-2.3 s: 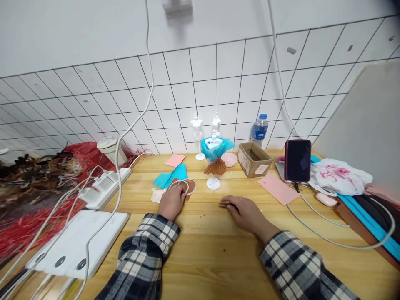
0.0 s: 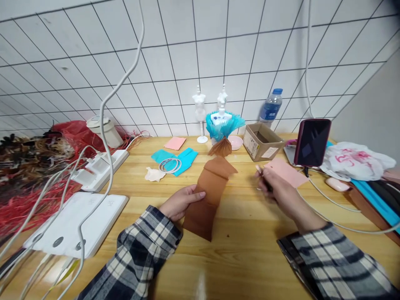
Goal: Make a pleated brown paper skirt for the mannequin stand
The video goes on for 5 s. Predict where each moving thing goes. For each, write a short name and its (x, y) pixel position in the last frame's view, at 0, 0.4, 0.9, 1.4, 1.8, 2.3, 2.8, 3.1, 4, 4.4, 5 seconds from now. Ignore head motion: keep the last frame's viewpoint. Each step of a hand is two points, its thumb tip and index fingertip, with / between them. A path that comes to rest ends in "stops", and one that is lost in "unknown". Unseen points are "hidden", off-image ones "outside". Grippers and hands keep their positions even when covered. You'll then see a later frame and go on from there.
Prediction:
brown paper sheet: (209, 196) (217, 188) (216, 188) (215, 199) (217, 200) (215, 204) (216, 205) (216, 206) (244, 203) (240, 203) (235, 204)
black thread snips: (264, 180) (239, 218) (238, 210) (238, 211) (235, 209) (233, 208) (234, 208) (232, 209) (233, 210) (232, 209) (230, 209)
left hand: (209, 199)/(214, 194) (211, 198)/(218, 194) (209, 191)/(214, 189) (215, 201)/(218, 187) (216, 202)/(219, 190) (217, 205)/(221, 191) (218, 207)/(219, 186) (219, 207)/(219, 186) (222, 208)/(217, 181) (223, 206)/(217, 178) (223, 205)/(215, 178)
right hand: (257, 177)/(251, 187) (231, 203)/(235, 224) (235, 198)/(231, 217) (235, 200)/(238, 220) (233, 200)/(238, 218) (232, 200)/(239, 217) (234, 199)/(239, 218) (234, 200)/(238, 219) (230, 201)/(235, 218) stops

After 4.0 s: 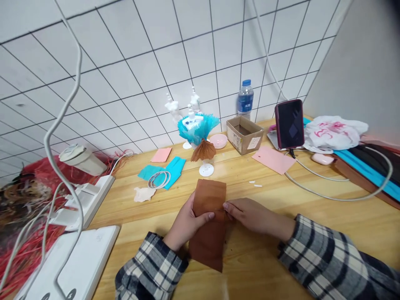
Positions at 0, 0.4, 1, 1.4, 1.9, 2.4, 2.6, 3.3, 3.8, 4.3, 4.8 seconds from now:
right hand: (223, 204)/(232, 220) (223, 205)/(233, 220) (223, 205)/(232, 221) (224, 202)/(231, 220) (223, 205)/(233, 221) (224, 204)/(234, 221) (223, 204)/(232, 222) (221, 206)/(229, 222) (220, 208)/(227, 223) (219, 210)/(228, 224) (218, 211)/(223, 222)

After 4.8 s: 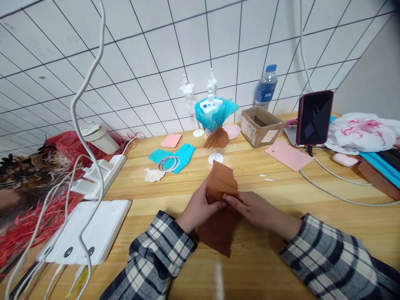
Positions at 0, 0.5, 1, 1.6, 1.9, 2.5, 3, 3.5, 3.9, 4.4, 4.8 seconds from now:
brown paper sheet: (221, 208) (222, 208) (222, 205) (222, 207) (222, 208) (223, 210) (223, 211) (223, 211) (222, 215) (223, 218) (224, 218)
left hand: (228, 203)/(221, 179) (230, 203)/(224, 182) (224, 199)/(222, 178) (226, 201)/(222, 185) (227, 200)/(222, 185) (231, 204)/(226, 189) (232, 204)/(226, 190) (232, 204)/(227, 190) (232, 208)/(232, 195) (230, 213)/(234, 197) (231, 212)/(233, 196)
right hand: (226, 198)/(229, 209) (225, 198)/(226, 204) (227, 193)/(230, 198) (226, 195)/(233, 201) (226, 196)/(231, 200) (226, 196)/(228, 201) (226, 195)/(227, 199) (226, 196)/(224, 198) (225, 203)/(227, 203) (224, 208)/(222, 207) (225, 206)/(221, 203)

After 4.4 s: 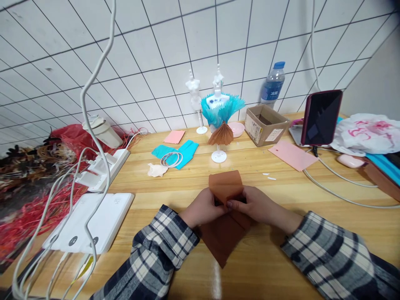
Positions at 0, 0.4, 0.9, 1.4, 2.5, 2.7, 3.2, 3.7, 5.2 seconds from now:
brown paper sheet: (226, 213) (226, 213) (228, 177) (227, 169) (222, 184) (222, 184) (220, 187) (220, 184) (225, 191)
brown paper offcut: hidden hidden (182, 169) hidden (175, 180) stops
black thread snips: hidden hidden hidden (237, 179) (264, 167) (287, 154) (280, 161) stops
short white tape scrap: (272, 178) (272, 178) (272, 178) (272, 178) (272, 178) (272, 178) (272, 176) (268, 163) (231, 190)
left hand: (233, 209)/(236, 193) (234, 208)/(236, 193) (173, 163)/(172, 159) (192, 171)/(192, 165) (223, 190)/(224, 186) (221, 187)/(222, 181) (218, 186)/(219, 184) (217, 185)/(218, 180) (220, 186)/(224, 180)
right hand: (227, 204)/(224, 203) (227, 201)/(223, 199) (237, 201)/(240, 201) (238, 184)/(236, 175) (250, 171)/(246, 170) (275, 160)/(274, 153) (272, 173)/(280, 180) (270, 166)/(270, 169) (241, 190)/(235, 192)

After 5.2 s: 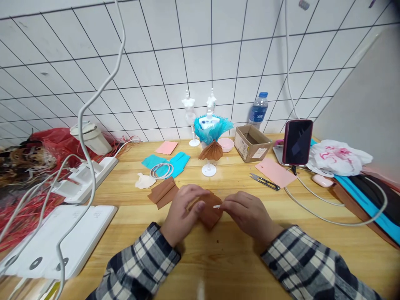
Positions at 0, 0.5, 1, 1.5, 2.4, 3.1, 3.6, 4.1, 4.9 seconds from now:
turquoise paper piece: (152, 163) (152, 163) (152, 163) (152, 163) (152, 163) (152, 163) (152, 163) (152, 163) (143, 169)
left hand: (207, 202)/(212, 196) (219, 208)/(219, 216) (217, 206)/(218, 212) (215, 205)/(218, 209) (219, 211)/(222, 211) (215, 215)/(217, 205) (216, 213)/(215, 206) (157, 176)/(159, 172) (158, 177)/(158, 176)
right hand: (227, 207)/(222, 208) (227, 209)/(223, 209) (220, 208)/(216, 197) (221, 204)/(222, 206) (218, 209)/(222, 203) (235, 179)/(233, 178) (262, 136)/(256, 130) (226, 204)/(215, 199) (221, 208)/(213, 195)

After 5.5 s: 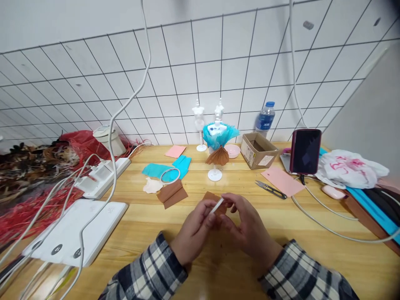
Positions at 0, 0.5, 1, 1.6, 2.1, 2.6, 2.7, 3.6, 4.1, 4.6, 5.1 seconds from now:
thin white tape roll: (216, 206) (213, 201) (209, 202) (211, 203) (172, 176) (192, 186) (203, 195) (203, 206) (170, 181) stops
white tape strip: hidden hidden hidden hidden hidden hidden hidden hidden (221, 201) (219, 205) (212, 199)
left hand: (213, 216)/(217, 209) (214, 217)/(220, 209) (217, 218)/(222, 211) (209, 210)/(209, 220) (178, 185)/(180, 184) (193, 197)/(195, 195) (203, 208)/(207, 205) (204, 205)/(204, 208) (177, 186)/(173, 178) (219, 214)/(223, 227) (209, 209)/(219, 206)
right hand: (224, 215)/(222, 199) (224, 215)/(221, 203) (223, 212)/(226, 215) (232, 221)/(231, 227) (228, 214)/(229, 218) (226, 209)/(224, 190) (223, 214)/(219, 199) (228, 222)/(222, 226) (226, 215)/(217, 205) (221, 212)/(220, 203) (228, 209)/(225, 199)

